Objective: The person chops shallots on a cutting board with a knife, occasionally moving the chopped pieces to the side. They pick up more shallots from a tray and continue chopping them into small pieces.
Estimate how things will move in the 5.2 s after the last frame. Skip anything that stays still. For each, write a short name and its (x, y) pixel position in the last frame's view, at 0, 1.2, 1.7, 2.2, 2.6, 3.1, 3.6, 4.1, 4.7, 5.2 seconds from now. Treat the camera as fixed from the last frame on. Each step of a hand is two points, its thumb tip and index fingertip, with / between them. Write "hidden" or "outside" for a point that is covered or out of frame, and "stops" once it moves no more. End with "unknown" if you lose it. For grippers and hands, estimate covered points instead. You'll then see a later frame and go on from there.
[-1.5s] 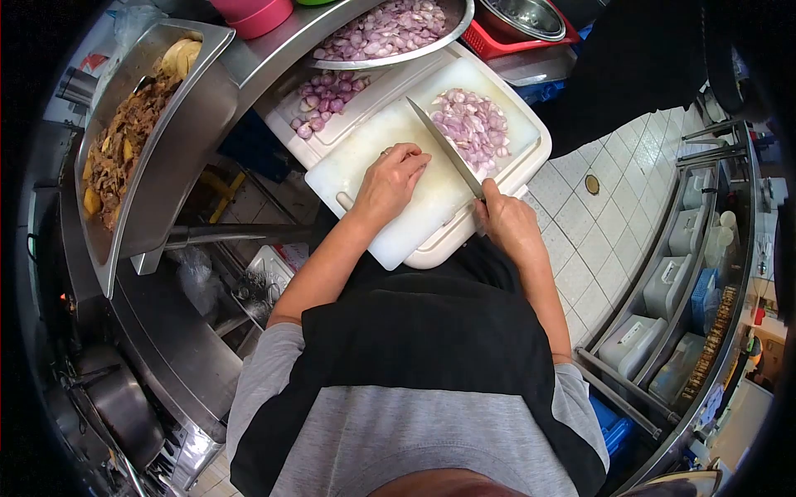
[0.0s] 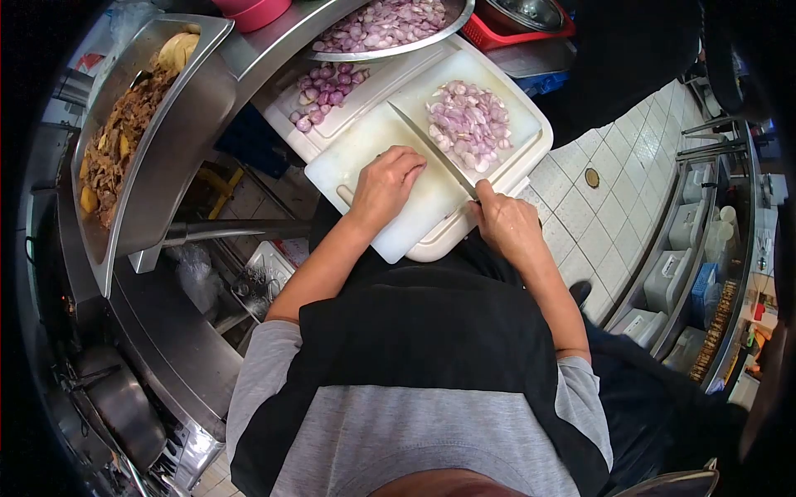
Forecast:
kitchen knife: (440, 155) (436, 165) (433, 162) (432, 161) (425, 157) (426, 158) (425, 153) (424, 162) (425, 163) (427, 156)
right hand: (474, 205)/(488, 197) (469, 215)/(485, 204) (467, 215)/(482, 204) (464, 212)/(480, 204) (458, 206)/(474, 197) (459, 206)/(474, 198) (452, 194)/(464, 187) (450, 210)/(465, 201) (450, 208)/(464, 197) (456, 198)/(469, 189)

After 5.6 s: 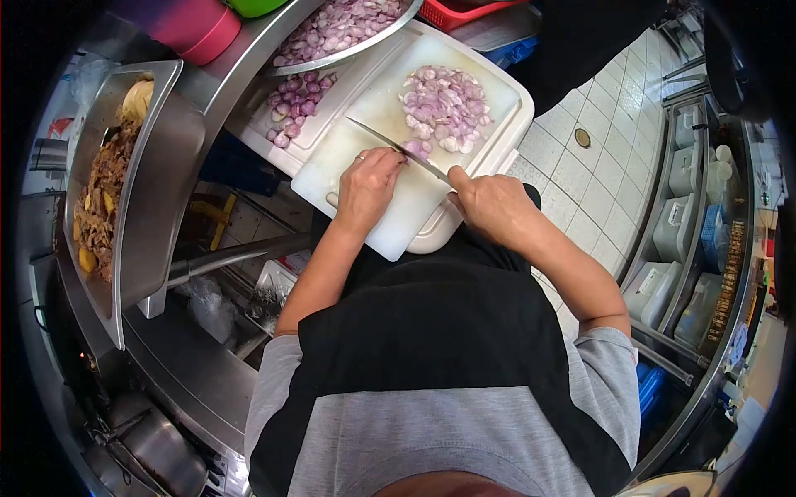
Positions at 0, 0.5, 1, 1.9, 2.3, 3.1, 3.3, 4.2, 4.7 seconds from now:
kitchen knife: (407, 154) (407, 154) (404, 153) (406, 154) (408, 155) (411, 173) (423, 156) (416, 147) (423, 163)
left hand: (397, 166)/(400, 158) (398, 166)/(400, 161) (398, 167)/(399, 163) (399, 168)/(397, 163) (399, 167)/(397, 163) (291, 145)/(292, 137) (261, 112)/(263, 109) (394, 171)/(393, 154) (394, 167)/(398, 157)
right hand: (453, 198)/(464, 184) (451, 198)/(462, 185) (446, 195)/(460, 182) (451, 195)/(463, 181) (454, 196)/(465, 183) (460, 210)/(471, 194) (464, 194)/(474, 182) (458, 190)/(471, 179) (468, 207)/(482, 196)

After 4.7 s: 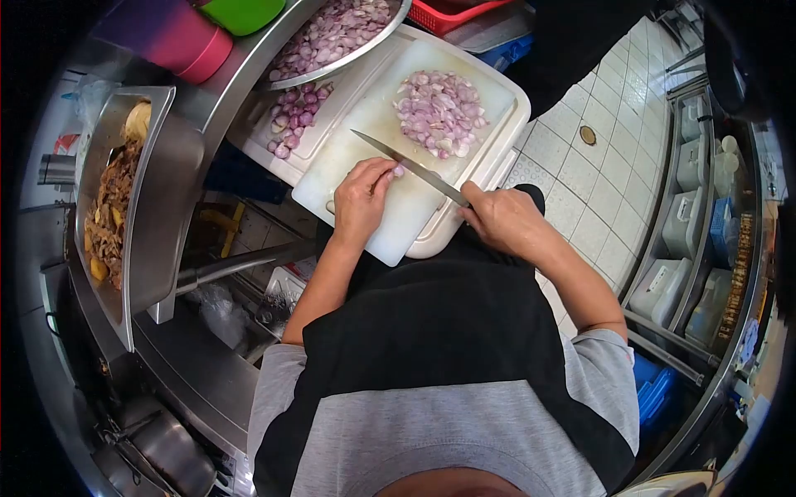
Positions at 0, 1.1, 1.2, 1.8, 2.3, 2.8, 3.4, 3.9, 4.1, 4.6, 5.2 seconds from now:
kitchen knife: (417, 169) (409, 167) (401, 164) (394, 160) (393, 160) (391, 162) (391, 163) (403, 170) (403, 171) (390, 163) (394, 170)
right hand: (463, 211)/(476, 199) (452, 208)/(465, 194) (443, 206)/(456, 193) (435, 202)/(448, 190) (433, 202)/(445, 191) (430, 202)/(443, 191) (430, 206)/(443, 194) (447, 209)/(457, 195) (444, 212)/(456, 198) (430, 207)/(442, 193) (432, 209)/(445, 196)

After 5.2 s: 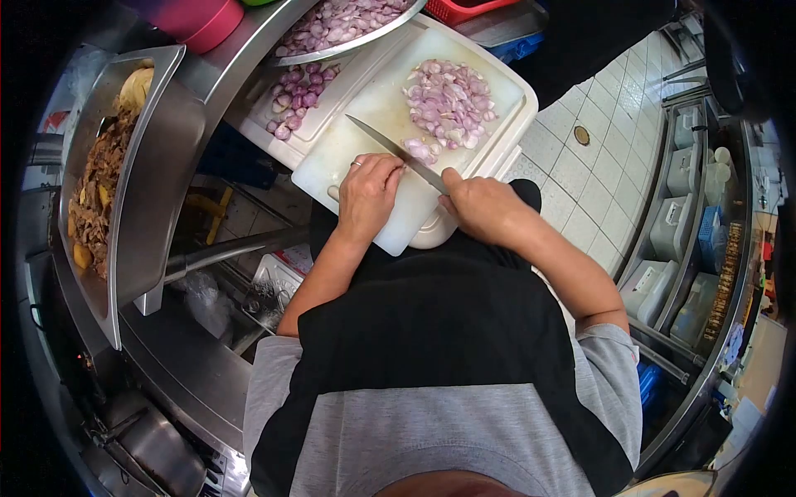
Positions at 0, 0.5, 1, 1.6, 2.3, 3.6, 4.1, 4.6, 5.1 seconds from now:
kitchen knife: (404, 157) (413, 148) (400, 148) (404, 152) (409, 158) (427, 137) (414, 152) (403, 151) (390, 147)
right hand: (442, 199)/(455, 186) (451, 188)/(462, 175) (442, 191)/(453, 178) (444, 193)/(457, 179) (448, 199)/(460, 185) (467, 178)/(478, 168) (455, 196)/(470, 185) (445, 188)/(455, 174) (430, 185)/(443, 173)

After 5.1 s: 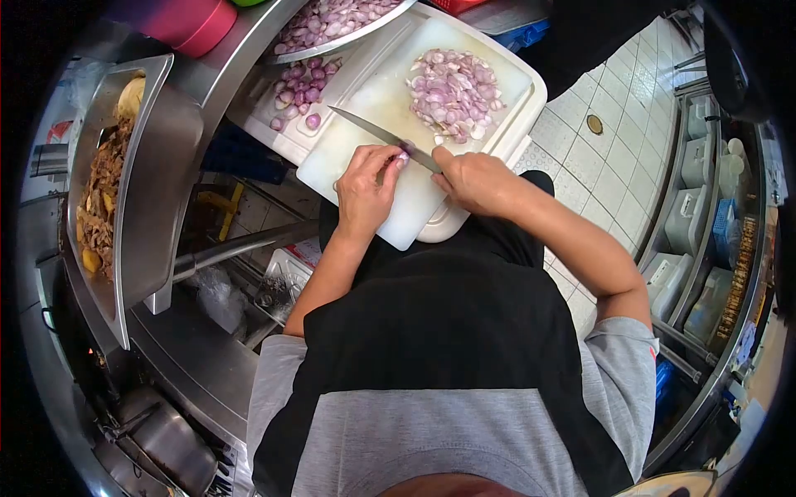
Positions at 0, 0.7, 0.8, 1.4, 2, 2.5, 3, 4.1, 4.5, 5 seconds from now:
kitchen knife: (393, 140) (399, 145) (402, 146) (398, 147) (395, 142) (392, 150) (397, 153) (406, 151) stops
right hand: (436, 178)/(449, 165) (442, 178)/(452, 162) (446, 186)/(455, 169) (444, 184)/(455, 169) (435, 176)/(443, 164) (439, 190)/(451, 178) (441, 193)/(453, 179) (454, 193)/(465, 179) stops

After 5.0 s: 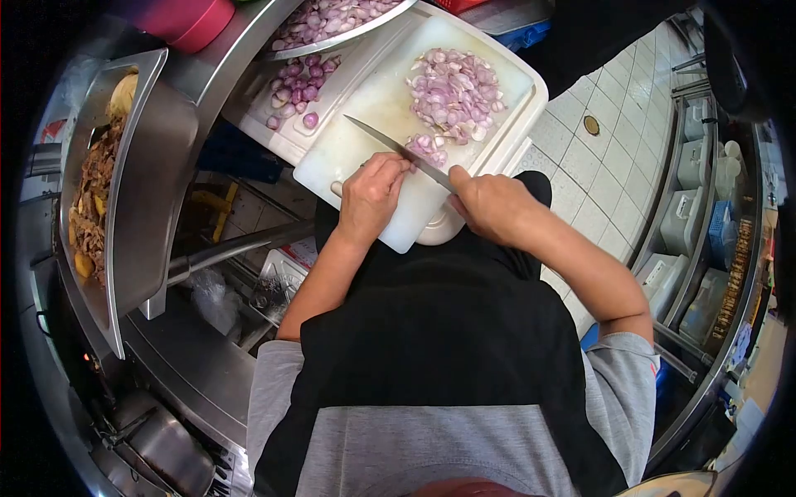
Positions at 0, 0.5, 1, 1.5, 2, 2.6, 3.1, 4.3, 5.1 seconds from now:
kitchen knife: (408, 155) (402, 153) (410, 158) (417, 160) (410, 159) (408, 139) (430, 136) (436, 86) (412, 124)
pile of sliced shallots: (455, 93) (455, 93) (455, 93) (455, 93) (455, 93) (455, 93) (455, 93) (465, 70) (462, 80)
left hand: (401, 172)/(406, 167) (400, 172)/(405, 167) (401, 173)/(405, 167) (398, 174)/(405, 167) (398, 175)/(404, 168) (359, 157)/(360, 146) (279, 121)/(272, 107) (401, 149)/(402, 136) (407, 138)/(406, 128)
right hand: (451, 201)/(463, 184) (446, 201)/(458, 186) (452, 201)/(467, 188) (458, 200)/(472, 186) (450, 205)/(466, 192) (455, 182)/(466, 168) (476, 169)/(480, 154) (467, 128)/(476, 117) (454, 167)/(463, 154)

